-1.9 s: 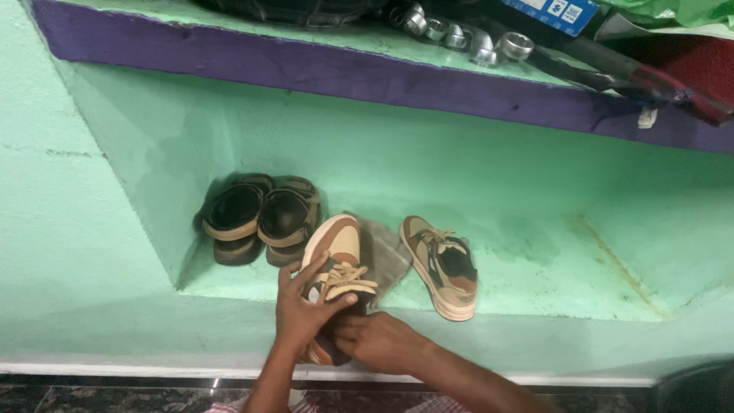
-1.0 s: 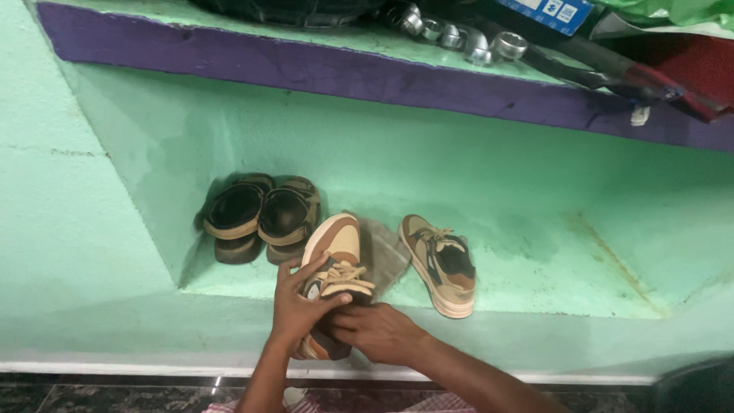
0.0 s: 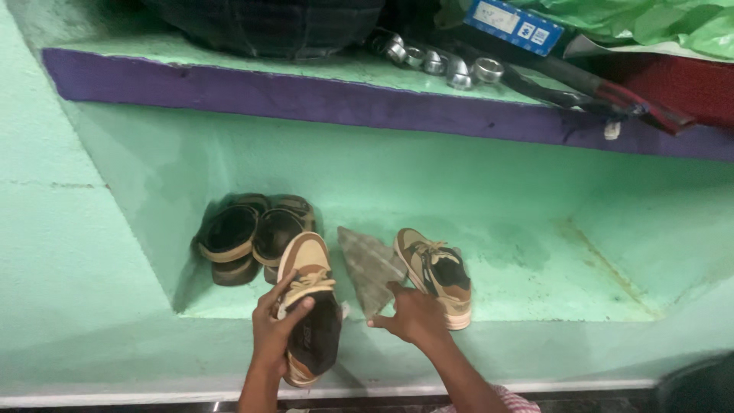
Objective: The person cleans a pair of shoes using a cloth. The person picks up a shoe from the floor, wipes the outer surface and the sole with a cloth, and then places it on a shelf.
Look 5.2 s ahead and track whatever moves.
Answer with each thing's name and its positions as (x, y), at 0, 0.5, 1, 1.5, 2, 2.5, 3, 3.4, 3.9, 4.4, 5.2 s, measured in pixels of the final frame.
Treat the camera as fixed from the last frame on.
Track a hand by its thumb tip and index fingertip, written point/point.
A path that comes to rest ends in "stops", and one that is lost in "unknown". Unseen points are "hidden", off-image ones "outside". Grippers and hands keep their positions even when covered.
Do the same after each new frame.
tan and brown sneaker: (309, 307) (311, 307) (319, 286) (326, 286) (343, 299) (356, 302) (348, 305) (350, 307) (352, 309) (351, 309) (311, 291)
grey cloth: (372, 268) (392, 276) (350, 346) (353, 353) (355, 370) (375, 364) (373, 371) (376, 379) (382, 380) (404, 363) (419, 344)
left hand: (312, 300)/(298, 272) (313, 300)/(301, 273) (328, 297)/(312, 269) (335, 299)/(321, 272) (340, 320)/(297, 268) (347, 304)/(350, 289) (341, 299)/(346, 284) (345, 303)/(348, 284) (346, 307)/(346, 285) (342, 303)/(344, 289) (275, 287)/(304, 271)
right hand: (375, 326)/(392, 290) (414, 258)/(416, 252) (365, 321)/(361, 312) (335, 341)/(329, 334) (342, 360)/(341, 342) (359, 354)/(356, 330) (372, 376)/(358, 368) (372, 380)/(357, 364) (365, 395)/(351, 347) (389, 374)/(379, 357) (449, 325)/(423, 323)

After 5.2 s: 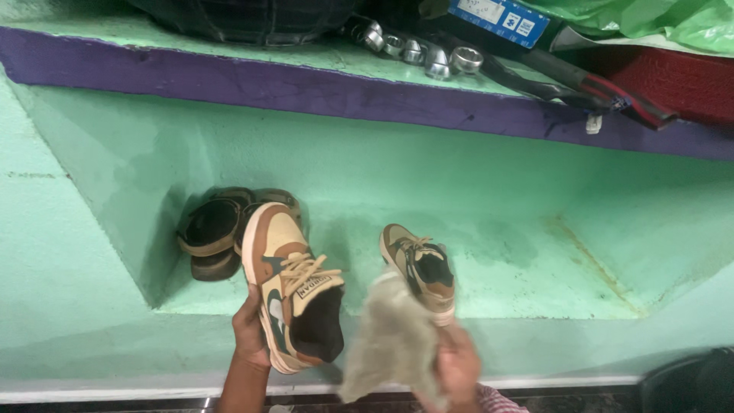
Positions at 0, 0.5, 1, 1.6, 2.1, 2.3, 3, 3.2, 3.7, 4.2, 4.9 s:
tan and brown sneaker: (291, 287) (316, 296) (327, 304) (326, 307) (337, 317) (341, 321) (328, 311) (326, 313) (266, 287) (272, 291) (299, 301)
grey cloth: (390, 342) (382, 327) hidden hidden hidden hidden hidden hidden (398, 345) (417, 327) hidden
left hand: (253, 283)/(284, 267) (286, 294)/(320, 292) (305, 301)/(330, 297) (306, 309)/(322, 293) (321, 321)/(329, 296) (328, 328)/(331, 297) (314, 319)/(321, 288) (318, 325)/(323, 286) (229, 300)/(256, 275) (230, 292)/(266, 272) (266, 286)/(300, 284)
right hand: (429, 321)/(404, 319) (338, 354)/(337, 351) (328, 347)/(326, 319) (328, 350)/(326, 324) (337, 368)/(333, 342) (354, 384)/(345, 355) (352, 398)/(334, 366) (338, 406)/(322, 369) (381, 340)/(403, 311) (361, 365)/(317, 339) (344, 365)/(326, 352)

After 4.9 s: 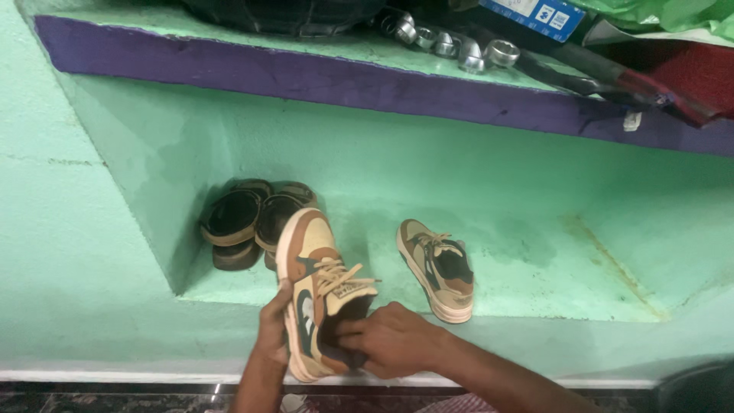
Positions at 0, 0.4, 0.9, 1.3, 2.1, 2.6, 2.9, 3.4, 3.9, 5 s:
tan and brown sneaker: (320, 294) (347, 285) (344, 286) (347, 280) (354, 282) (347, 285) (350, 285) (347, 279) (344, 282) (332, 280)
grey cloth: hidden hidden (420, 333) (373, 329) (398, 338) (405, 351) (402, 337) (390, 330) (375, 348) (357, 299)
left hand: (287, 278)/(320, 277) (322, 277)/(314, 260) (358, 313)/(338, 288) (341, 265)/(350, 230) (334, 277)/(337, 255) (353, 280)/(322, 264) (359, 278)/(339, 255) (321, 267)/(312, 253) (337, 283)/(328, 288) (310, 276)/(303, 274)
right hand: (367, 360)/(348, 346) (362, 325)/(361, 311) (406, 286)/(420, 278) (353, 284)/(370, 276) (382, 292)/(388, 282) (398, 302)/(407, 301) (408, 282)/(404, 270) (373, 284)/(394, 255) (355, 306)/(357, 289) (355, 307)/(354, 279)

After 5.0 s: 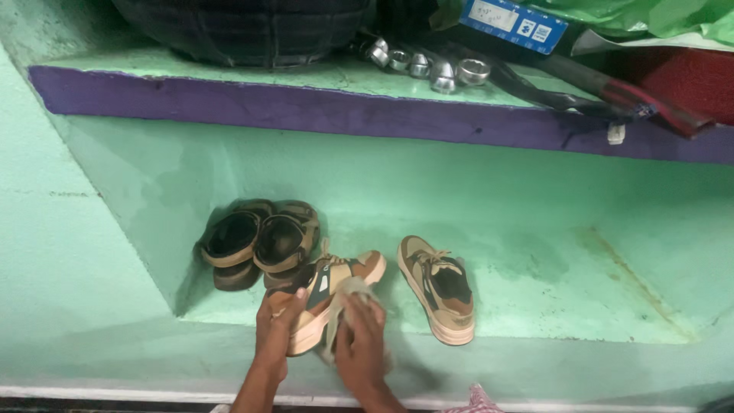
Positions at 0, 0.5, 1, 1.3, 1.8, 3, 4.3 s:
tan and brown sneaker: (325, 296) (326, 304) (331, 307) (342, 298) (334, 311) (338, 297) (337, 304)
grey cloth: (347, 315) (350, 312) (368, 304) (321, 329) (372, 301) (338, 340) (373, 294)
left hand: (301, 292)/(297, 290) (311, 296)/(305, 289) (305, 291)/(301, 301) (299, 285)/(302, 303) (301, 287)/(307, 314) (302, 284)/(298, 317) (301, 286)/(300, 312)
right hand: (346, 323)/(344, 295) (349, 299)/(341, 269) (371, 291)/(370, 268) (325, 344)/(314, 321) (378, 291)/(382, 266) (340, 325)/(340, 301) (373, 289)/(373, 274)

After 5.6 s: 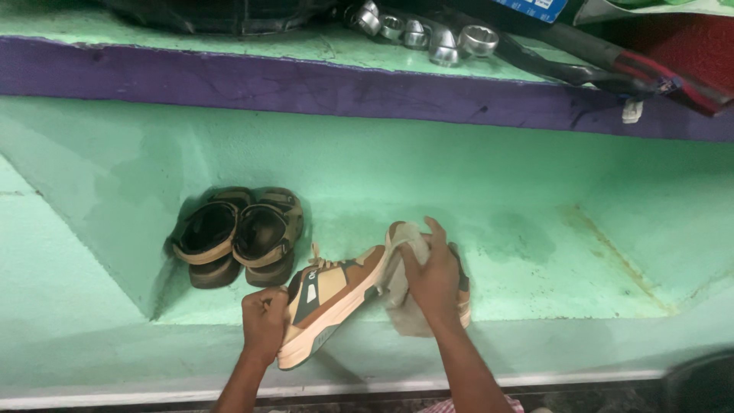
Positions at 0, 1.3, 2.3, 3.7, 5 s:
tan and brown sneaker: (329, 298) (324, 290) (323, 300) (312, 302) (331, 306)
grey cloth: (405, 279) (317, 345) (348, 318) (372, 296) (377, 305)
left hand: (284, 290)/(284, 315) (277, 278)/(276, 311) (285, 286)/(288, 311) (319, 337)/(260, 271) (331, 389)/(300, 295)
right hand: (404, 246)/(420, 223) (309, 344)/(304, 324) (352, 304)/(336, 296) (355, 267)/(363, 250) (361, 263)/(368, 247)

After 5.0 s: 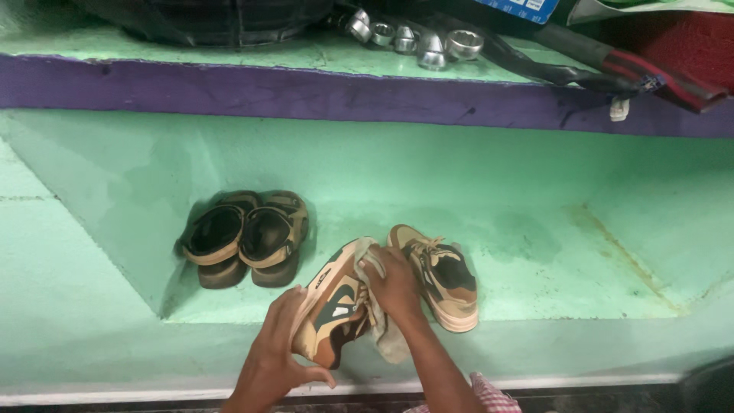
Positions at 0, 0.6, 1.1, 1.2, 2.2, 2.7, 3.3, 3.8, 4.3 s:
tan and brown sneaker: (335, 304) (330, 307) (338, 307) (337, 307) (325, 285) (319, 278) (330, 284) (337, 273) (317, 289)
grey cloth: (381, 304) (368, 295) (388, 294) (389, 297) (354, 263) (335, 270) (344, 252) (352, 312) (321, 291)
left hand: (334, 385)/(304, 293) (330, 337)/(311, 292) (324, 325)/(313, 304) (325, 327)/(314, 299) (329, 320)/(304, 227) (339, 304)/(307, 236) (355, 319)/(331, 249) (342, 300)/(322, 230) (325, 317)/(305, 231)
right hand: (364, 263)/(372, 248) (326, 302)/(324, 289) (382, 252)/(389, 241) (383, 256)/(386, 246) (351, 277)/(350, 245) (329, 287)/(326, 253) (331, 266)/(322, 237) (343, 329)/(328, 302) (316, 274)/(311, 242)

